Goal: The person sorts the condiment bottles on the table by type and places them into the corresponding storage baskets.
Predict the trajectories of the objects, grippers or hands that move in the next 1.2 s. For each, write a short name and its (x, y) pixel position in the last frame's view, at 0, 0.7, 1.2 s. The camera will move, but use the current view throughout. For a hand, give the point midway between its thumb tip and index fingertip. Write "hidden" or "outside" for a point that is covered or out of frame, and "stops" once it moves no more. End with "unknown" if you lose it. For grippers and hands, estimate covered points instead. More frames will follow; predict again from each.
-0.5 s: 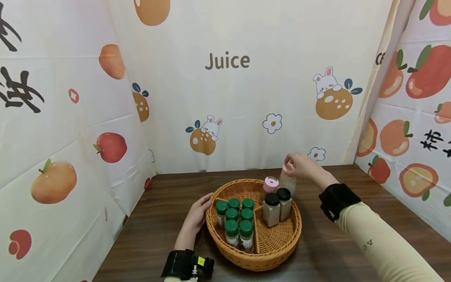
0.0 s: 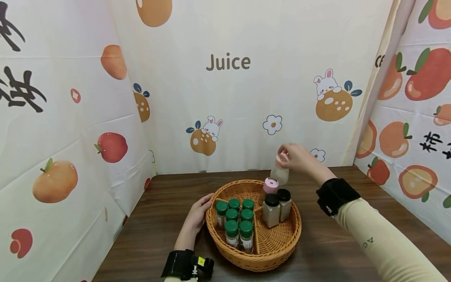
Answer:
pink-capped frosted bottle: (280, 170) (256, 170) (254, 188)
right hand: (280, 159) (257, 161) (253, 179)

